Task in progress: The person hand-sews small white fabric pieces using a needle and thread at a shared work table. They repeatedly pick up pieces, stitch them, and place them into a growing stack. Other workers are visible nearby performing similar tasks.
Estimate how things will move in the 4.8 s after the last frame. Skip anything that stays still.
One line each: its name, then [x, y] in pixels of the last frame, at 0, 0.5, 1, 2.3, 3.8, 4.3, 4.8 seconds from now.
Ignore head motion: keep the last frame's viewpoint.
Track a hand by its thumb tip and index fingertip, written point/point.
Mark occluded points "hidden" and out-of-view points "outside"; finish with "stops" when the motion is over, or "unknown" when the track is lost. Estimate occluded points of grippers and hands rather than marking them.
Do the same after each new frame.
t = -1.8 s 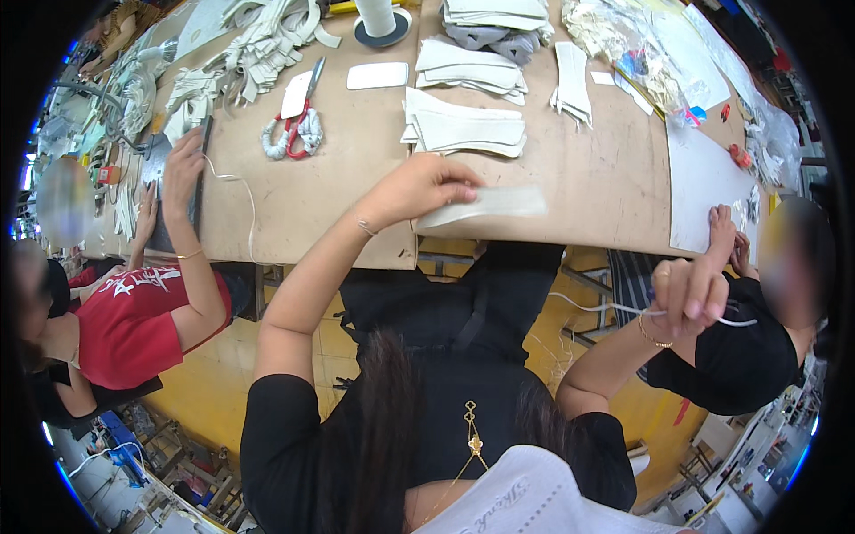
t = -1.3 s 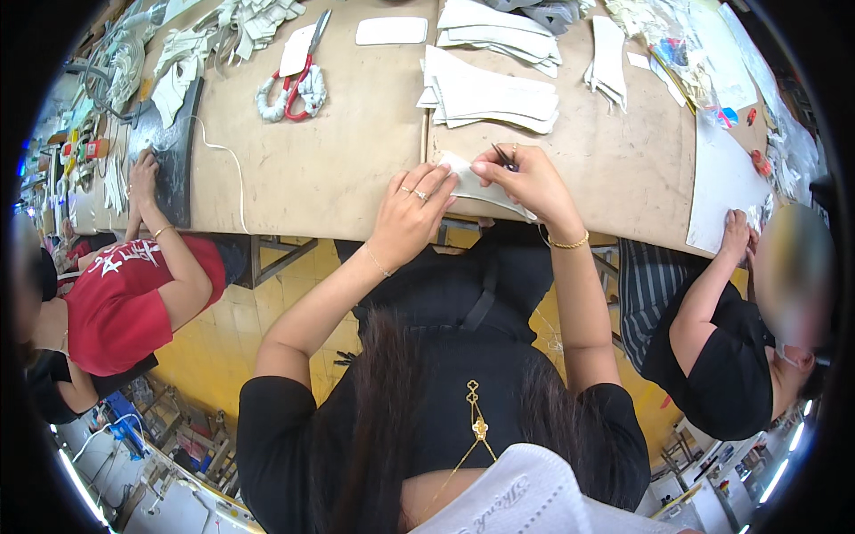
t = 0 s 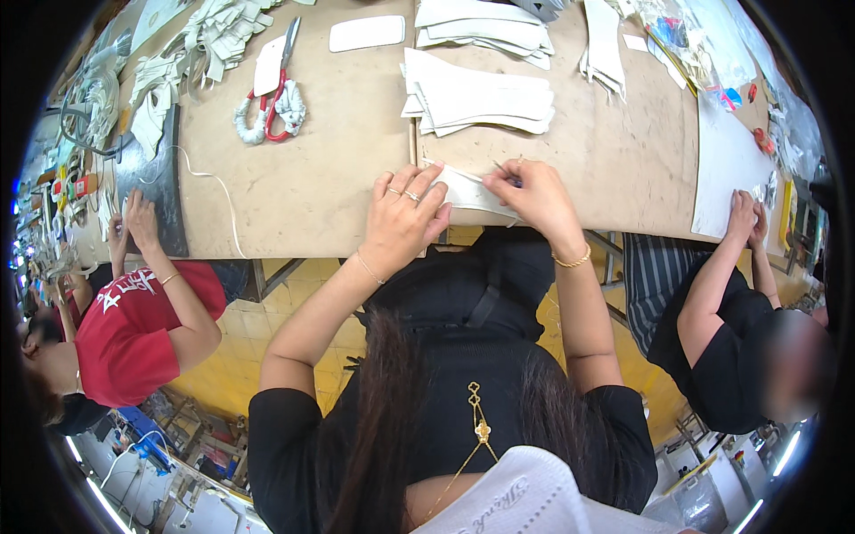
white fabric piece: [468, 191] [476, 196] [481, 199] [484, 198] [488, 197] [486, 217] [489, 218]
small purple thread snips: [510, 178] [526, 189] [525, 187] [559, 194] [527, 189] [539, 180] [505, 208]
thin white tape strip: [468, 175] [483, 186] [490, 188] [529, 197] [506, 173] [507, 175] [491, 181]
left hand: [443, 206]/[442, 186] [442, 208]/[455, 169] [441, 214]/[479, 186] [475, 224]/[520, 195] [479, 213]/[474, 174] [469, 204]/[484, 179] [477, 207]/[483, 179]
right hand: [487, 184]/[496, 187] [506, 194]/[517, 198] [507, 193]/[517, 195] [540, 197]/[554, 201] [530, 186]/[517, 169] [522, 184]/[526, 180] [502, 211]/[499, 185]

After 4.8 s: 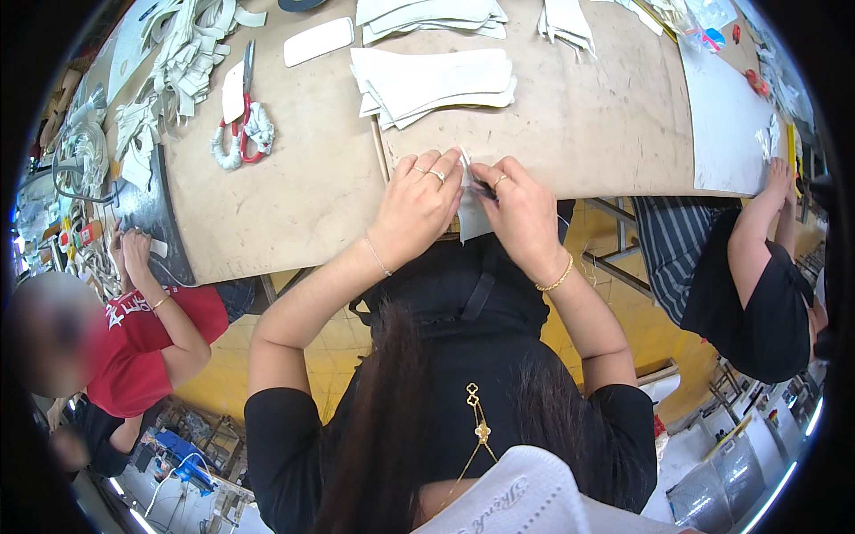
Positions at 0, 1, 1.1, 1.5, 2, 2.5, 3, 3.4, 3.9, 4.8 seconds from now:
white fabric piece: [470, 203] [462, 196] [459, 191] [457, 192] [460, 191] [433, 173] [437, 178] [440, 179] [447, 182] [457, 187]
small purple thread snips: [485, 190] [472, 209] [469, 210] [470, 204] [481, 208] [459, 189] [469, 196] [475, 202] [490, 202] [529, 221]
thin white tape strip: [466, 164] [468, 172] [467, 169] [464, 167] [464, 175] [438, 159] [442, 164] [451, 170] [466, 177] [506, 193]
left hand: [457, 193]/[458, 164] [448, 182]/[458, 154] [434, 175]/[445, 149] [435, 185]/[460, 157] [445, 176]/[445, 146] [414, 153]/[399, 125] [414, 177]/[421, 148] [418, 192]/[434, 160] [441, 209]/[453, 171] [465, 200]/[469, 173]
right hand: [484, 194]/[475, 167] [484, 212]/[471, 178] [482, 209]/[469, 176] [482, 202]/[466, 176] [492, 211]/[474, 183] [471, 185]/[454, 163] [486, 189]/[455, 172] [480, 198]/[464, 177] [493, 200]/[477, 181] [537, 211]/[529, 188]

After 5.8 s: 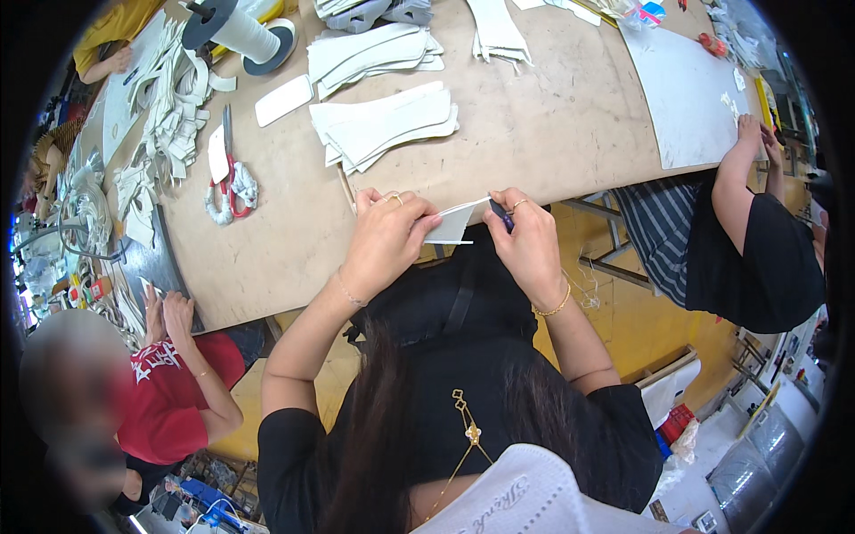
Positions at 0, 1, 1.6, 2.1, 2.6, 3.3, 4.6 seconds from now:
white fabric piece: [441, 224] [491, 36] hidden hidden hidden hidden hidden
white fabric piece: hidden hidden hidden hidden [384, 121] [384, 121] [421, 205]
small purple thread snips: [501, 212] [534, 194] [548, 195] [537, 171] [468, 182] [446, 188] [524, 183]
thin white tape strip: [466, 206] hidden hidden [536, 235] [497, 241] [397, 197] [522, 244]
stack of taped white fabric pieces: [496, 27] [496, 27] [503, 40] [258, 190] [254, 154] stops
left hand: [433, 218]/[429, 221] [484, 36]/[503, 30] [491, 49]/[509, 37] [276, 175]/[264, 148] [386, 209]/[380, 174] [400, 193]/[404, 176] [395, 211]/[375, 185]
right hand: [489, 211]/[498, 197] [518, 194]/[535, 179] [529, 192]/[543, 178] [516, 172]/[527, 155] [440, 197]/[449, 162] [414, 199]/[409, 186] [495, 192]/[494, 193]

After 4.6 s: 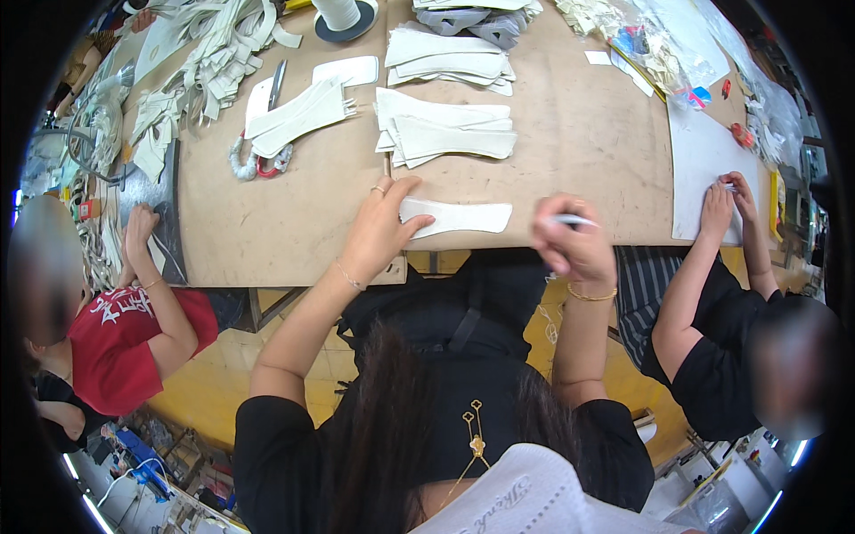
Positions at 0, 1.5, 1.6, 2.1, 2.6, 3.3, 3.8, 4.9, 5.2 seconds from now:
white fabric piece: [456, 216] [437, 223] [441, 218] [441, 219] [438, 218] [450, 214] [451, 214] [486, 233] [485, 234]
small purple thread snips: [566, 220] [493, 205] [495, 205] [492, 206] [490, 201] [536, 203] [534, 202] [535, 226] [531, 233]
thin white tape strip: [550, 275] [452, 212] [454, 208] [454, 211] [460, 210] [495, 210] [510, 209] [518, 192] [518, 193]
left hand: [425, 215]/[413, 184] [419, 244]/[419, 215] [418, 239]/[420, 203] [416, 240]/[426, 203] [423, 245]/[450, 208] [446, 249]/[461, 207] [451, 243]/[482, 205] [492, 217]/[508, 188] [492, 217]/[505, 187]
right hand: [539, 221]/[537, 222] [464, 210]/[478, 220] [471, 210]/[486, 218] [467, 212]/[484, 218] [469, 207]/[486, 213] [510, 211]/[530, 212] [511, 208]/[531, 210] [537, 219]/[529, 202] [535, 227]/[525, 201]

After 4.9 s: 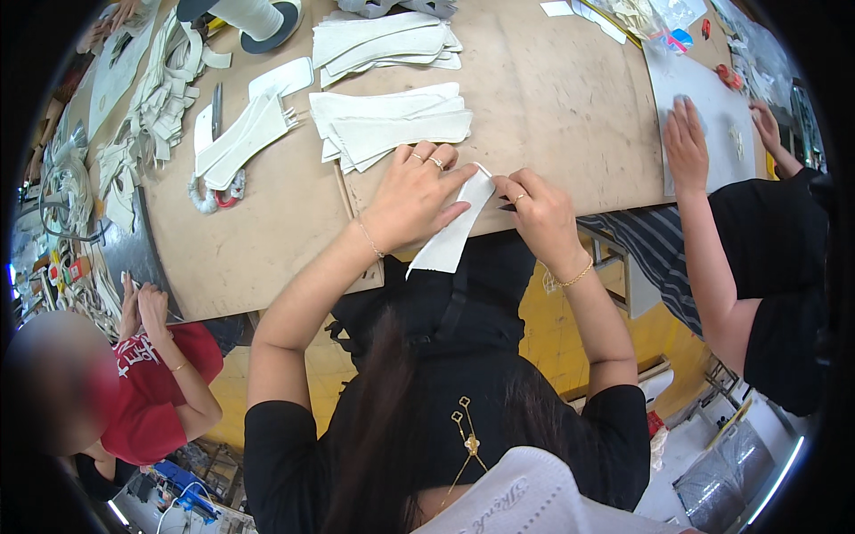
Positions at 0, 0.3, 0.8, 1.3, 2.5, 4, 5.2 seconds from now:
white fabric piece: [456, 224] [455, 225] [454, 229] [471, 231] [435, 206] [413, 199] [415, 203]
small purple thread snips: [510, 206] [507, 214] [503, 217] [497, 203] [442, 194] hidden [456, 219]
thin white tape strip: [486, 172] [486, 174] [485, 173] [478, 175] [420, 177] hidden [418, 190]
left hand: [462, 204]/[474, 170] [461, 204]/[471, 170] [463, 205]/[475, 163] [456, 206]/[468, 175] [415, 215]/[407, 188] [407, 216]/[403, 177] [397, 210]/[385, 177]
right hand: [511, 197]/[499, 181] [511, 207]/[495, 181] [505, 204]/[493, 180] [505, 197]/[482, 175] [441, 191]/[429, 178] [432, 204]/[426, 190] [458, 212]/[439, 202]

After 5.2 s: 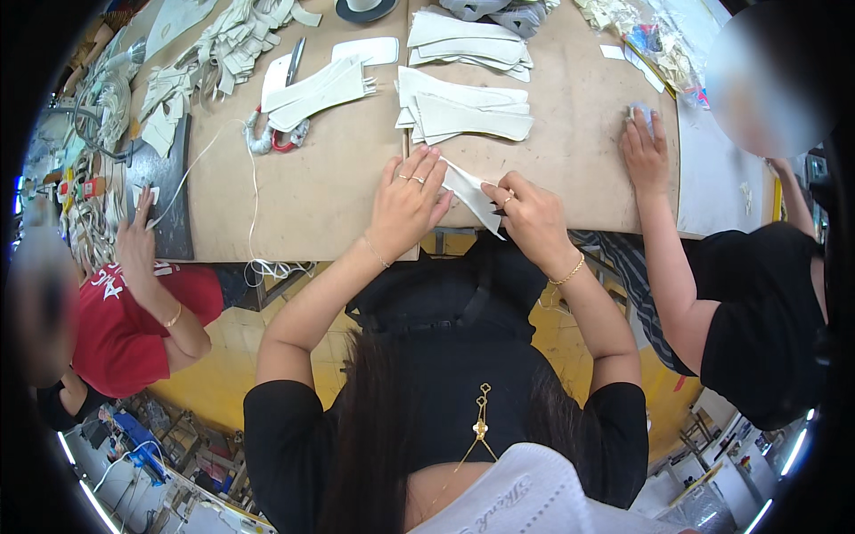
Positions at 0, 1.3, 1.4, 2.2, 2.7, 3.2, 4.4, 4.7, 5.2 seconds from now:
white fabric piece: [465, 188] [467, 192] [468, 192] [465, 189] [461, 185] [474, 201] [324, 85] [296, 101] [296, 101]
small purple thread snips: [500, 210] [507, 214] [508, 213] [511, 215] [528, 226] [540, 221] [566, 177] [508, 155] [504, 164]
thin white tape strip: [470, 178] [478, 182] [479, 183] [482, 183] [506, 193] [509, 201] [556, 245] [523, 226] [468, 152]
left hand: [445, 192]/[443, 159] [443, 195]/[451, 170] [442, 196]/[452, 169] [442, 199]/[466, 176] [442, 198]/[469, 176] [474, 197]/[471, 187] [335, 82]/[319, 70] [517, 199]/[509, 184] [486, 163]/[495, 131]
right hand: [502, 204]/[487, 191] [496, 207]/[492, 194] [500, 207]/[492, 192] [514, 204]/[497, 190] [534, 213]/[515, 197] [535, 225]/[544, 205] [543, 173]/[556, 160] [488, 155]/[491, 130] [481, 168]/[484, 157]

